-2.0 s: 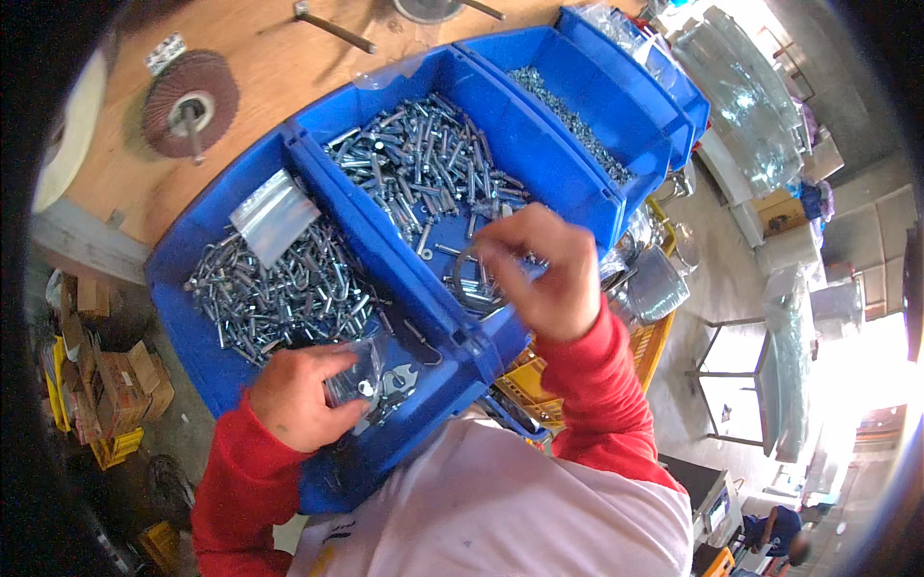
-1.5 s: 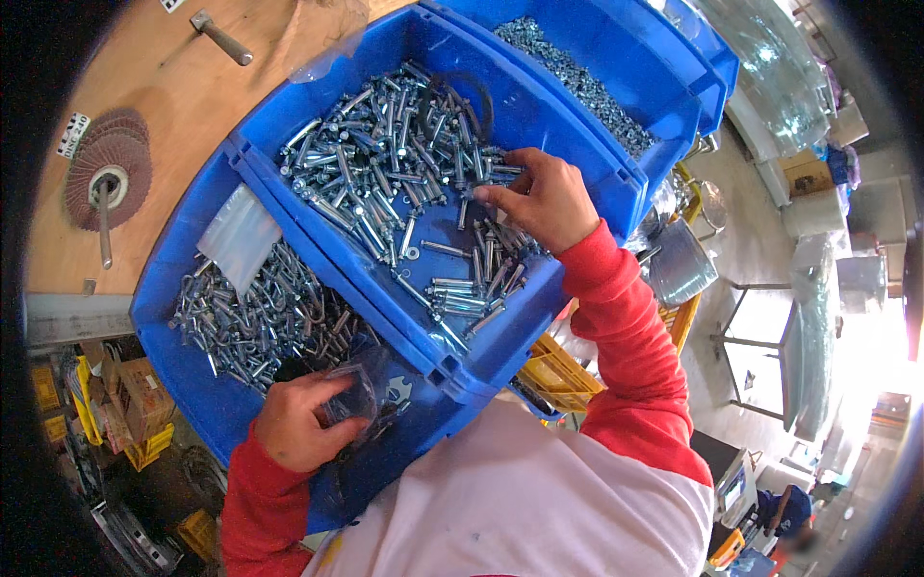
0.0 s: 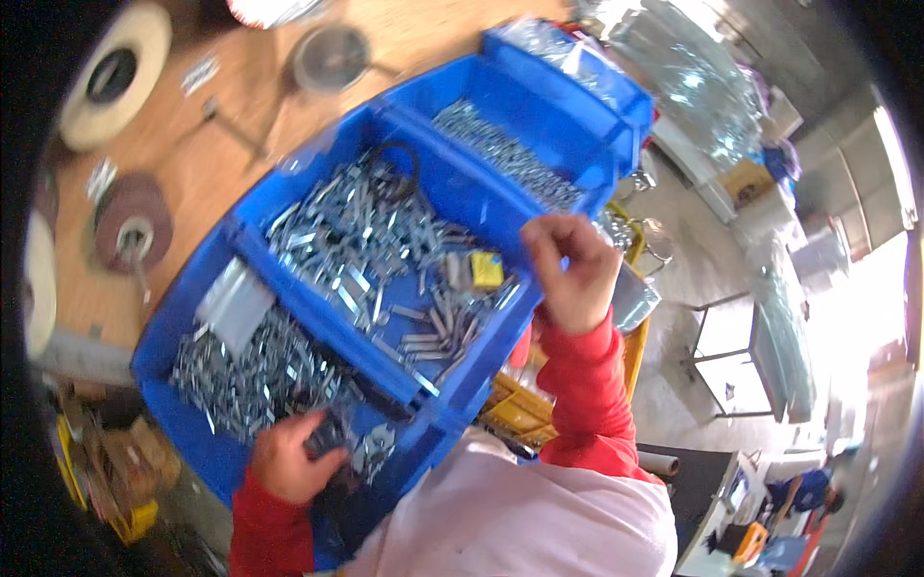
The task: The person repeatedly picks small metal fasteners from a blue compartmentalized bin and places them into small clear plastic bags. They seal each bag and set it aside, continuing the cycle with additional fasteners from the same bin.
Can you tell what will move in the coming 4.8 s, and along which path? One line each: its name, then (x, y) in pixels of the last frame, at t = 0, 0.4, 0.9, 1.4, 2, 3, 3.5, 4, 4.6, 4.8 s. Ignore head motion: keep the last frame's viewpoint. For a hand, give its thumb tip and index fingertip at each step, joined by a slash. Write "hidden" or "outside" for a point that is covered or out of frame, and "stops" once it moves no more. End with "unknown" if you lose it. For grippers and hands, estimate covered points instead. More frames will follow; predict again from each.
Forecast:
small clear zip bag: (329, 434) (333, 425) (334, 425) (329, 417) (334, 421) (331, 422) (359, 420) (362, 419) (352, 428) (362, 425)
handful of small steel nuts: hidden hidden hidden hidden (549, 192) (525, 235) (499, 283) (322, 415) hidden hidden
left hand: (344, 458)/(327, 418) (331, 454)/(317, 418) (334, 454)/(320, 415) (321, 444)/(308, 407) (325, 440)/(316, 413) (329, 459)/(316, 423) (368, 443)/(348, 400) (367, 444)/(351, 413) (356, 442)/(339, 417) (369, 462)/(348, 454)
right hand: (531, 244)/(531, 240) (528, 229)/(523, 226) (521, 214)/(525, 211) (498, 219)/(492, 212) (563, 181)/(557, 172) (537, 200)/(549, 197) (497, 285)/(479, 279) (332, 420)/(320, 399) (366, 410)/(333, 404) (377, 405)/(368, 397)

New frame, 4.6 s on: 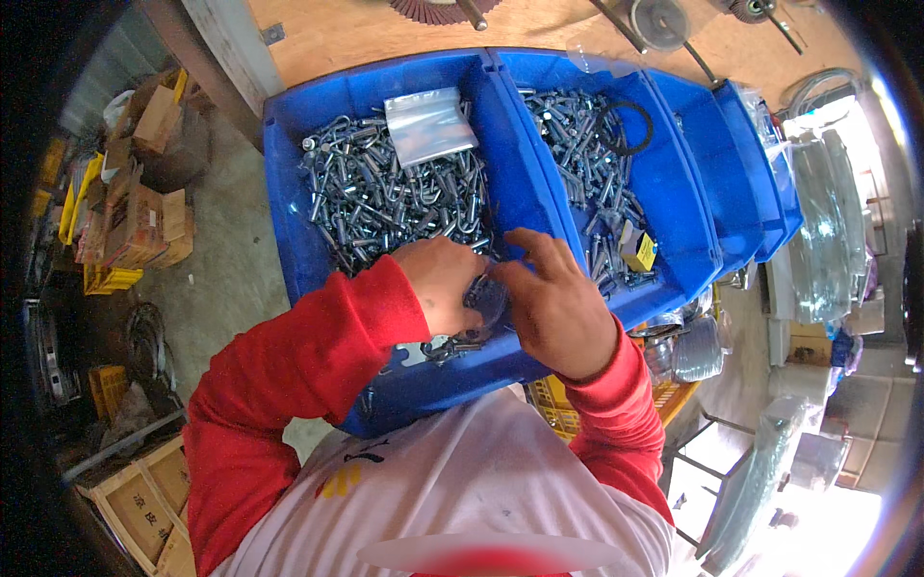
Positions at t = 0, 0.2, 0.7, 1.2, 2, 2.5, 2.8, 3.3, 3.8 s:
small clear zip bag: (488, 300) (493, 304) (547, 296) (602, 311) (540, 295) (591, 325) (589, 317) (551, 345) (565, 386)
left hand: (476, 316)/(468, 285) (475, 342)/(453, 324) (509, 280)/(482, 270) (613, 274)/(605, 271) (513, 235)/(500, 234) (576, 277)/(551, 260) (563, 259)/(545, 237) (579, 313)/(558, 292) (532, 395)/(509, 319)
right hand: (525, 291)/(500, 266) (522, 294)/(514, 283) (598, 269)/(639, 224) (625, 263)/(676, 218) (587, 277)/(582, 261) (644, 320)/(634, 306) (645, 330)/(637, 317) (563, 335)/(578, 322) (599, 394)/(596, 393)

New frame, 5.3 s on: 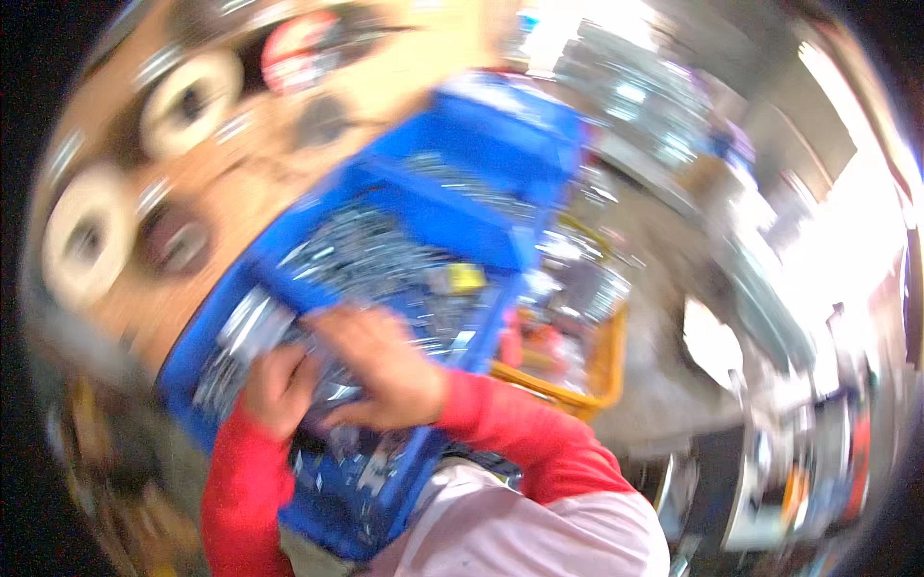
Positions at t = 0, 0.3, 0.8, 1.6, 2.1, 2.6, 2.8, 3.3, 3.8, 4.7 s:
small clear zip bag: (329, 378) (318, 386) (316, 338) (328, 349) (313, 365) (309, 361) (300, 364) (295, 354) (301, 326) (298, 352)
left hand: (312, 356)/(306, 374) (259, 356)/(284, 364) (252, 346)/(273, 338) (322, 397)/(310, 404) (294, 373)/(284, 384) (285, 361)/(278, 374) (284, 357)/(286, 370) (273, 348)/(271, 352) (279, 331)/(278, 303) (275, 367)/(276, 335)
right hand: (340, 416)/(319, 321) (339, 360)/(351, 354) (362, 332)/(372, 335) (312, 386)/(331, 382) (307, 374)/(326, 379) (300, 363)/(320, 373) (294, 356)/(313, 363) (307, 366)/(322, 365) (325, 350)/(297, 327) (405, 420)/(396, 415)

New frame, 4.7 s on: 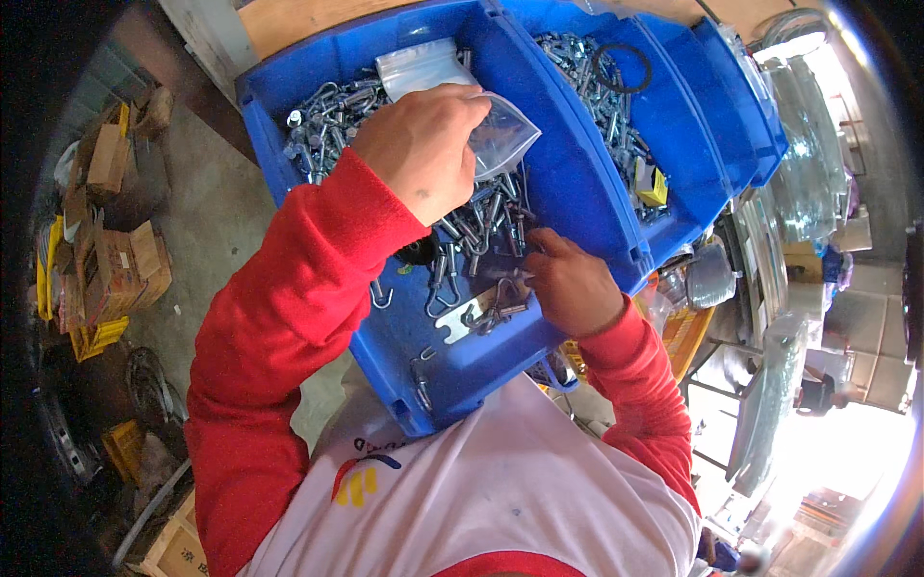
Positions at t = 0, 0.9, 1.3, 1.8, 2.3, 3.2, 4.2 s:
small clear zip bag: (498, 137) (555, 232) (542, 246) (537, 249) (572, 236) (542, 266) (538, 256)
bunch of steel hook bolts: hidden (661, 254) (553, 242) (538, 233) hidden hidden hidden
left hand: (452, 136)/(478, 101) (518, 241)/(527, 213) (531, 266)/(530, 242) (535, 292)/(546, 211) (559, 270)/(565, 210) (534, 274)/(537, 245) (535, 275)/(553, 239)
right hand: (534, 282)/(525, 271) (601, 286)/(605, 246) (530, 265)/(543, 227) (566, 275)/(577, 232) (597, 269)/(598, 250) (561, 237)/(561, 216) (565, 275)/(566, 247)

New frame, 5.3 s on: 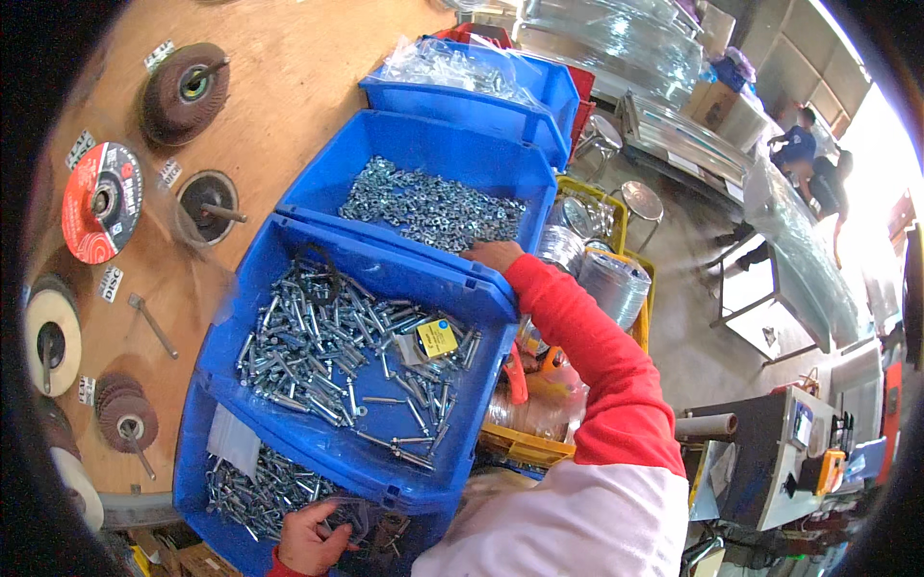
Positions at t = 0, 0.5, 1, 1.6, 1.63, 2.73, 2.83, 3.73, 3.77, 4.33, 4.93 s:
small clear zip bag: (351, 522) (355, 519) (346, 519) (358, 519) (359, 519) (378, 505) (372, 506) (370, 506) (372, 508) (349, 531) (355, 517)
handful of small steel nuts: hidden (496, 224) (504, 211) (501, 203) (504, 201) (423, 451) (381, 503) hidden hidden hidden hidden
left hand: (340, 530)/(342, 507) (344, 529)/(344, 505) (339, 529)/(338, 507) (353, 531)/(351, 506) (355, 531)/(352, 506) (374, 523)/(367, 491) (374, 527)/(371, 496) (367, 530)/(356, 522) (363, 531)/(353, 523) (306, 540)/(308, 536) (356, 527)/(354, 517)
right hand: (465, 266)/(462, 258) (487, 218)/(480, 220) (502, 186)/(490, 196) (485, 212)/(490, 207) (489, 211)/(493, 206) (394, 465)/(399, 457) (377, 511)/(375, 499) (403, 500)/(396, 494) (405, 501)/(397, 496) (367, 527)/(365, 525) (395, 531)/(388, 528)

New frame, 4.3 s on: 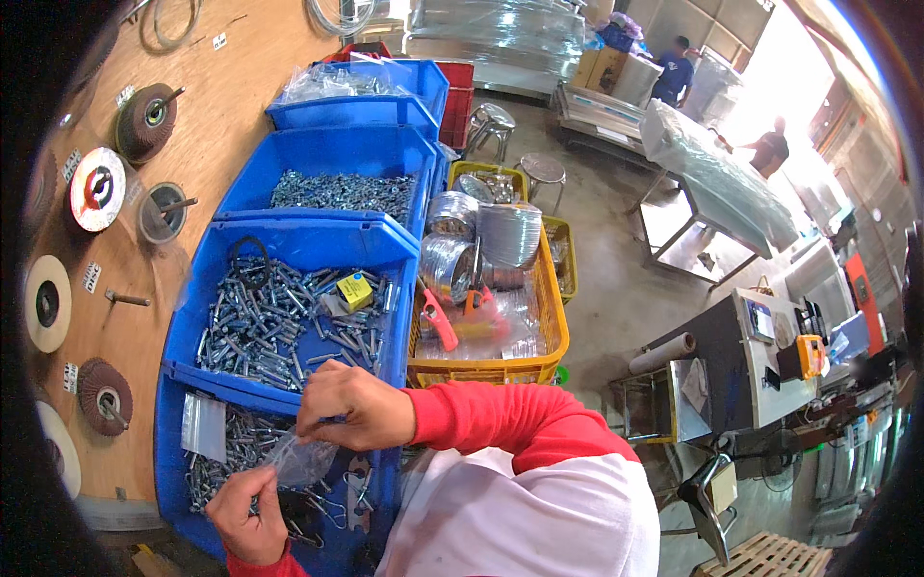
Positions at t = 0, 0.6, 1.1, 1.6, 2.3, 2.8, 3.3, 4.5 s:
small clear zip bag: (300, 459) (314, 465) (274, 435) (142, 340) (147, 309) (124, 289) (221, 416) (280, 460)
bunch of steel hook bolts: hidden hidden (280, 442) (172, 361) (177, 326) (148, 304) hidden hidden
left hand: (267, 484)/(267, 476) (319, 478)/(316, 472) (253, 450)/(268, 434) (94, 339)/(129, 324) (86, 305)/(99, 301) unknown
right hand: (313, 446)/(309, 441) (352, 468)/(343, 465) (281, 410)/(272, 401) (103, 259)/(113, 247) (109, 219)/(133, 210) unknown

